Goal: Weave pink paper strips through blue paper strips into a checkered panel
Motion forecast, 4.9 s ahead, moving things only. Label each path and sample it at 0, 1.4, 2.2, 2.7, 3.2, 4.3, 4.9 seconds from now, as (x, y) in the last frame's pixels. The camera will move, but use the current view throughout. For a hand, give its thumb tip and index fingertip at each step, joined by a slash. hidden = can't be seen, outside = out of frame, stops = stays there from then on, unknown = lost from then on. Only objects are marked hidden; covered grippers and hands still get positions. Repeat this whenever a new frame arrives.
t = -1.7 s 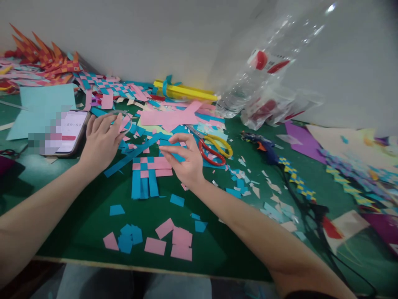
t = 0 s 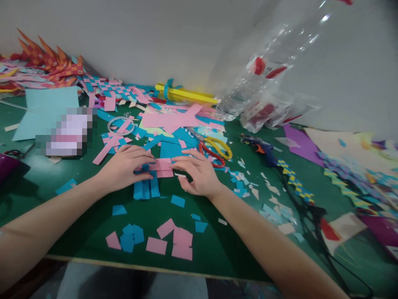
left hand: (154, 176)/(155, 164) (155, 170)/(154, 166) (157, 168)/(154, 166) (155, 170)/(154, 166) (156, 168)/(154, 166) (152, 173)/(153, 166) (153, 173)/(154, 166)
right hand: (180, 175)/(172, 169) (178, 170)/(172, 169) (173, 173)/(169, 173) (170, 178)/(164, 174) (172, 171)/(169, 171) (158, 168)/(159, 167) (157, 169)/(151, 170)

